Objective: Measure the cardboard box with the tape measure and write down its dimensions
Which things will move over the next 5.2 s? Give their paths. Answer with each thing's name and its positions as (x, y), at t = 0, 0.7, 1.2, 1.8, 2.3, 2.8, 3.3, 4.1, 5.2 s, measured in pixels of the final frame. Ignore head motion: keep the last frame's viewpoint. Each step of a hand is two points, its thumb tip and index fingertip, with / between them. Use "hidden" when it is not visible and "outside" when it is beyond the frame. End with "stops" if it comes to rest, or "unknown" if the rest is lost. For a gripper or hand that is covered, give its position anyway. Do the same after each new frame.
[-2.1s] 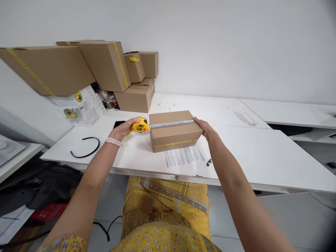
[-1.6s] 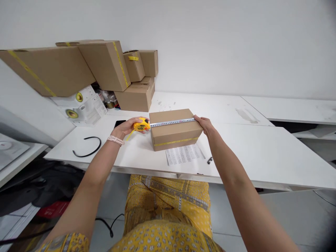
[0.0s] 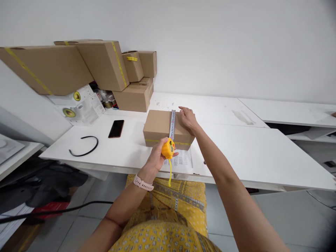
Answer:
cardboard box with yellow tape stripe: (168, 129) (167, 129) (170, 128) (171, 125) (169, 121) (169, 119) (169, 118) (167, 132) (171, 132)
yellow tape measure: (168, 148) (174, 152) (139, 146) (141, 127) (166, 155) (170, 158) (170, 157) (158, 183) (163, 127)
left hand: (169, 137)/(170, 140) (176, 143)/(176, 145) (141, 144)/(138, 138) (142, 122)/(141, 121) (167, 153)/(167, 147) (172, 155)/(171, 149) (174, 157)/(171, 150) (160, 193)/(163, 173) (168, 134)/(170, 126)
right hand: (182, 110)/(178, 108) (175, 113)/(173, 112) (204, 123)/(198, 121) (188, 112)/(188, 113) (187, 110)/(180, 105) (182, 110)/(175, 103) (180, 110)/(175, 103) (202, 144)/(197, 134) (175, 168)/(173, 160)

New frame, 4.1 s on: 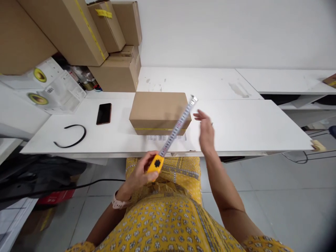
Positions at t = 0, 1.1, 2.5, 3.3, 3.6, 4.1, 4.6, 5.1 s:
cardboard box with yellow tape stripe: (160, 112) (164, 112) (174, 98) stops
yellow tape measure: (155, 165) (156, 107) (170, 90) stops
black and clear pen: (207, 134) (207, 134) (211, 130) (201, 134) (201, 135) (204, 130) (200, 130) (199, 130)
left hand: (159, 173)/(160, 155) (161, 114)/(162, 104) (181, 157)/(178, 136) (181, 152)/(180, 135) (179, 152)/(184, 142) stops
right hand: (199, 121)/(193, 111) (172, 148)/(169, 140) (210, 129)/(210, 126) (191, 132)/(189, 135) (189, 135)/(190, 136) (189, 137)/(193, 142) stops

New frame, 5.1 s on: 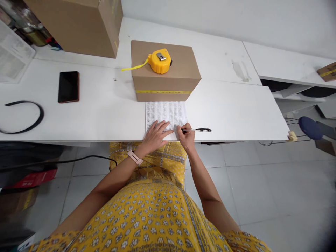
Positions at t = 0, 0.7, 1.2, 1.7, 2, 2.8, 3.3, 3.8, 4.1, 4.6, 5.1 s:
black and clear pen: (196, 130) (197, 129) (197, 129) (198, 129) (197, 129) (199, 128) (199, 128) (198, 129) (199, 128) (199, 128) (204, 125)

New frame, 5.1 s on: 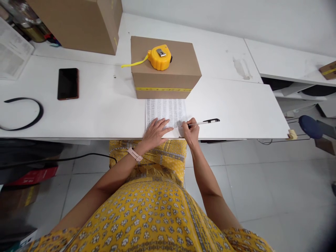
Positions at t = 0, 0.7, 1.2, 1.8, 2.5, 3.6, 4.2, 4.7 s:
yellow tape measure: (160, 57) (160, 57) (160, 57) (160, 57) (161, 56) hidden (112, 61) (112, 57)
black and clear pen: (204, 122) (200, 124) (200, 124) (202, 123) (197, 120) stops
left hand: (167, 138)/(172, 129) (167, 138)/(172, 129) (166, 138)/(173, 129) (166, 139)/(171, 130) (167, 63)/(159, 45) unknown
right hand: (183, 122)/(186, 127) (181, 123)/(185, 128) (181, 123)/(185, 128) (201, 114)/(197, 111) (209, 111)/(206, 104) (194, 53)/(196, 66) (189, 57)/(196, 65) (187, 53)/(193, 63)

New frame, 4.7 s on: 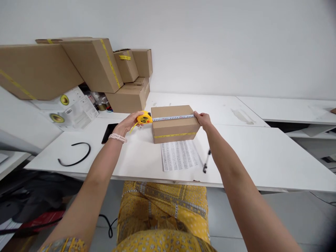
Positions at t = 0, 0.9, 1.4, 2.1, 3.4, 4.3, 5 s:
yellow tape measure: (144, 118) (142, 117) (173, 152) (181, 134) (190, 136) (144, 123) (170, 162)
left hand: (144, 113)/(147, 116) (142, 113)/(145, 115) (175, 150)/(179, 145) (182, 123)/(181, 129) (194, 129)/(187, 130) (148, 121)/(145, 118) (175, 164)/(175, 155)
right hand: (192, 112)/(198, 118) (192, 113)/(196, 118) (189, 100)/(191, 109) (180, 105)/(176, 105) (178, 105)/(174, 107) (196, 106)/(199, 109) (196, 110)/(190, 109)

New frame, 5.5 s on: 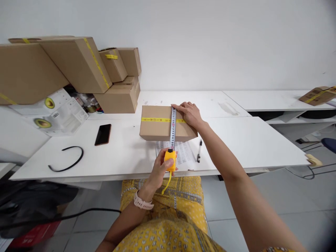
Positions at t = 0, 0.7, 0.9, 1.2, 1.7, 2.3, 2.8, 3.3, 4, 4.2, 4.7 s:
yellow tape measure: (170, 160) (174, 162) (174, 163) (157, 162) (135, 144) (140, 142) (170, 205) (163, 155) (155, 113) stops
black and clear pen: (200, 151) (200, 151) (200, 151) (200, 151) (200, 151) (200, 151) (200, 151) (200, 151) (215, 151) (217, 161) (200, 158)
left hand: (174, 159)/(172, 152) (180, 163)/(174, 152) (180, 164)/(174, 152) (161, 165)/(159, 150) (137, 142)/(133, 137) (146, 143)/(139, 136) (172, 222)/(177, 192) (170, 167)/(161, 142) (171, 135)/(168, 129) (182, 170)/(182, 161) (181, 173)/(183, 162)
right hand: (181, 109)/(172, 106) (182, 110)/(172, 106) (181, 110)/(172, 105) (183, 108)/(178, 101) (188, 119)/(192, 109) (187, 125)/(189, 119) (211, 158)/(210, 153) (209, 154)/(209, 156) (213, 151)/(210, 148) (214, 155)/(212, 159) (187, 154)/(190, 156)

